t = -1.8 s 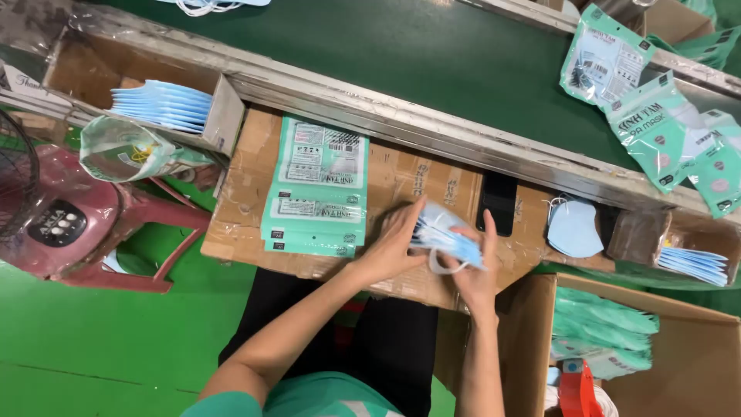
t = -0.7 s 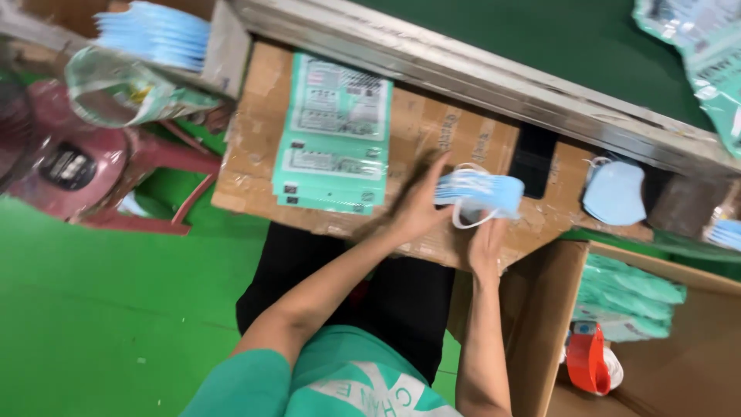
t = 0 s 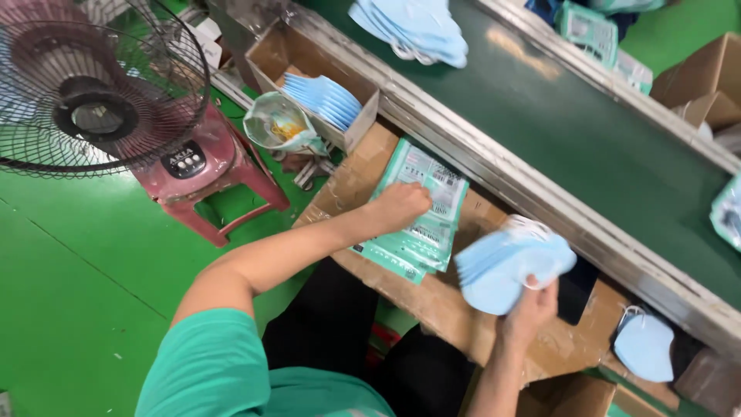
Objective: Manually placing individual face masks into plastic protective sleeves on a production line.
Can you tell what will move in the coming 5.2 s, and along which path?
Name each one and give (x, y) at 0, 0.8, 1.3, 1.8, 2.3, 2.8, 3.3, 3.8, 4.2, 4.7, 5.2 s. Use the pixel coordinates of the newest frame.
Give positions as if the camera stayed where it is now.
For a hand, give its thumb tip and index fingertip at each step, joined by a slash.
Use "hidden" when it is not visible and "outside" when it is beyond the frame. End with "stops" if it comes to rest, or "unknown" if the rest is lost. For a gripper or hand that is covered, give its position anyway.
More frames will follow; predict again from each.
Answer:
stack of light blue face masks: (512, 266) (500, 279) (506, 276) (536, 253) (544, 306) (503, 336) (496, 317) hidden hidden hidden hidden
green plastic mask pouch: (417, 229) (531, 203) (491, 224) (503, 241) (503, 312) (472, 346) (476, 328) outside stops
stack of light blue face masks: (411, 25) (411, 25) (411, 25) (411, 25) (411, 25) (411, 25) (438, 35) (464, 45) (602, 295) (520, 319) (517, 310)
left hand: (417, 207)/(419, 206) (486, 275)/(489, 258) (484, 273)/(484, 261) (487, 318)/(491, 319) (530, 297)/(544, 285) (495, 283)/(501, 279) (503, 293)/(506, 287) (460, 44)/(473, 25) (561, 258)/(592, 255) (497, 328)/(511, 262) (505, 315)/(508, 268)
right hand: (533, 272)/(542, 258) (512, 273)/(523, 272) (525, 277)/(579, 282) (513, 294)/(518, 288) (560, 330)/(571, 322) (585, 343)/(581, 349) (518, 310)/(526, 312) (568, 243)/(587, 223) (589, 286)/(677, 288) (511, 320)/(566, 310) (511, 319)/(529, 306)

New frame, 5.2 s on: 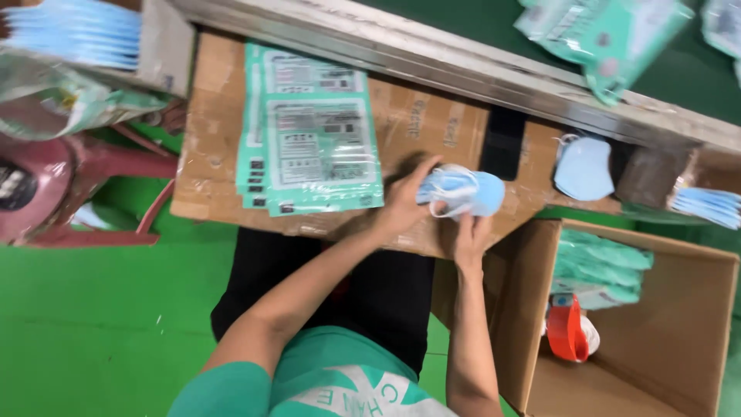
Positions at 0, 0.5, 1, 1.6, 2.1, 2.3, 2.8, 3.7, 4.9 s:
stack of light blue face masks: (461, 191) (485, 182) (413, 191) (391, 191) (413, 185) (405, 164) (416, 182) (430, 274) hidden
green plastic mask pouch: (322, 154) (311, 127) (315, 125) (344, 129) (380, 136) (364, 99) (426, 188) (478, 287) (535, 75)
left hand: (448, 207)/(438, 155) (317, 186)/(334, 167) (320, 170)/(323, 164) (371, 202)/(381, 187) (398, 188)/(390, 165) (381, 173)/(374, 162) (429, 266)/(447, 246) (391, 240)/(398, 233) (257, 115)/(225, 79)
right hand: (456, 207)/(470, 185) (501, 191)/(513, 176) (439, 181)/(441, 161) (401, 179)/(417, 168) (441, 170)/(463, 157) (407, 206)/(400, 196) (446, 217)/(462, 208) (474, 244)/(476, 243) (418, 113)/(430, 89)

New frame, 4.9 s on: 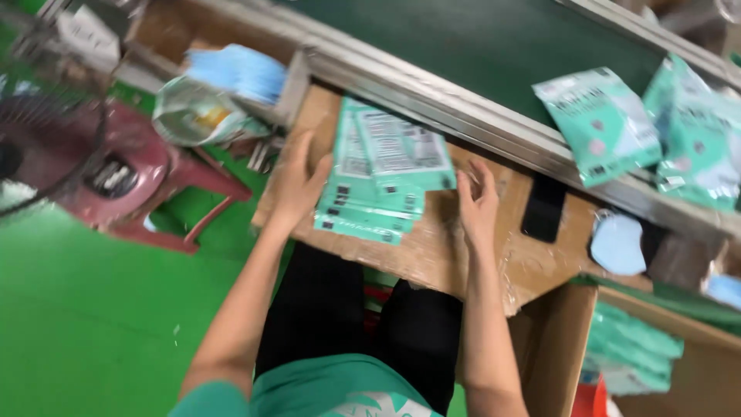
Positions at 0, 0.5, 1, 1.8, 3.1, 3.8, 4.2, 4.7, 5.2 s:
stack of light blue face masks: hidden (376, 12) (376, 12) outside (489, 225) (506, 254) (491, 261) (497, 245) (503, 234)
green plastic mask pouch: (405, 151) (380, 157) (380, 165) (397, 159) stops
left hand: (329, 160)/(308, 130) (336, 144)/(331, 135) (365, 169)/(336, 138) (403, 29)/(414, 14) (468, 236)/(462, 214) (466, 262)/(469, 236) (476, 284)/(471, 220) (467, 258)/(465, 216) (378, 187)/(377, 185)
right hand: (460, 176)/(471, 158) (427, 199)/(433, 182) (421, 169)/(422, 161) (497, 214)/(493, 206) (476, 273)/(512, 259) (550, 289)/(571, 237) (467, 270)/(527, 235) (504, 262)/(511, 249) (524, 240)/(527, 224)

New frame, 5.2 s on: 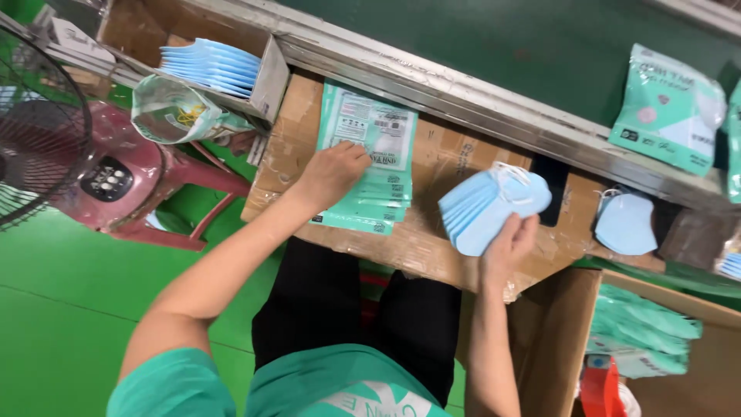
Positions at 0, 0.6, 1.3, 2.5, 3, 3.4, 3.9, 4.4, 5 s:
stack of light blue face masks: (492, 208) (412, 210) (444, 197) (443, 253) (440, 257) hidden hidden hidden hidden
green plastic mask pouch: (370, 141) (415, 158) (419, 158) (437, 248) (439, 253) (565, 114) (723, 114) stops
stack of light blue face masks: hidden outside outside outside outside outside (435, 31) (506, 237) (482, 233)
left hand: (360, 168)/(359, 166) (383, 175)/(387, 167) (423, 213)/(421, 199) (416, 209)/(423, 198) (437, 226)/(436, 219) (420, 88)/(403, 17) (454, 58)/(471, 36) (466, 251)/(467, 174) (462, 257)/(463, 187)
right hand: (515, 213)/(518, 197) (425, 196)/(434, 191) (468, 200)/(486, 192) (514, 231)/(511, 227) (490, 233)/(487, 236) (572, 135)/(592, 135) (512, 184)/(531, 160) (485, 248)/(518, 214) (467, 254)/(525, 212)

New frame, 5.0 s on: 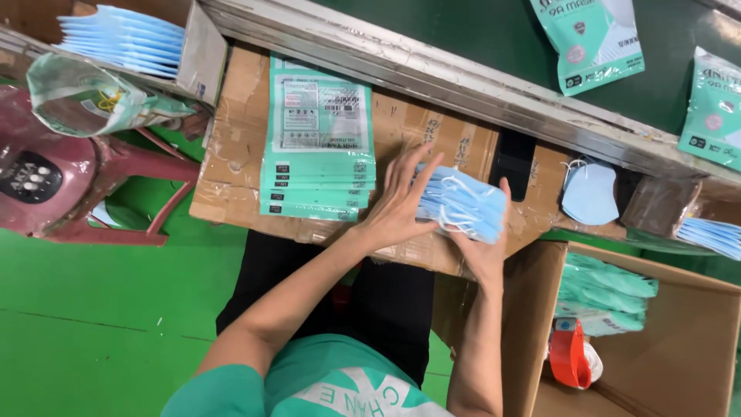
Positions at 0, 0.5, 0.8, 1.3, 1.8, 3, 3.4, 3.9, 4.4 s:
stack of light blue face masks: (461, 204) (459, 212) (456, 199) (465, 189) (373, 194) (424, 151) (414, 185) (447, 233) (443, 260)
green plastic mask pouch: (320, 119) (320, 119) (320, 119) (320, 130) (328, 131) (405, 131) (423, 187) (454, 230) (446, 249)
left hand: (440, 228)/(440, 155) (437, 232)/(438, 169) (434, 209)/(430, 165) (332, 161)/(336, 152) (350, 170)/(355, 156) (404, 203)/(402, 188) (440, 269)/(459, 260) (390, 216)/(394, 199) (398, 223)/(404, 221)
right hand: (445, 225)/(503, 180) (441, 222)/(496, 181) (463, 214)/(473, 193) (489, 191)/(499, 173) (395, 178)/(394, 161) (419, 210)/(413, 198) (445, 216)/(459, 207) (485, 226)/(491, 216) (463, 233)/(466, 240)

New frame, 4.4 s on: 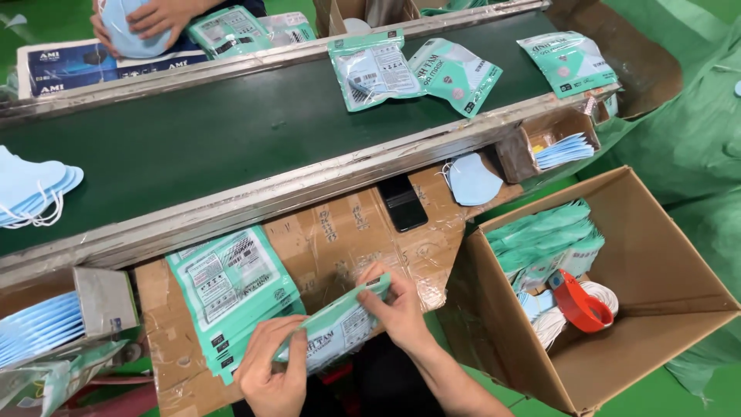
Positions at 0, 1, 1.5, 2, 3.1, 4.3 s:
green plastic mask pouch: (333, 324) (296, 250) (351, 149) stops
stack of light blue face masks: (35, 188) (35, 188) (35, 188) (35, 188) (288, 292) (315, 301)
green plastic mask pouch: (232, 281) (232, 281) (243, 255) (239, 267) (213, 279) (213, 279)
pile of green plastic pouches: (234, 301) (234, 301) (231, 288) (225, 294) (60, 403) (60, 403)
left hand: (299, 329)/(300, 324) (253, 339)/(205, 310) (187, 288)/(163, 283) (206, 291)/(172, 274) (361, 252)/(368, 239) (359, 299)/(332, 266)
right hand: (358, 295)/(365, 298) (347, 238)/(351, 238) (284, 252)/(284, 227) (277, 284)/(278, 262) (370, 251)/(373, 214) (385, 264)/(382, 246)

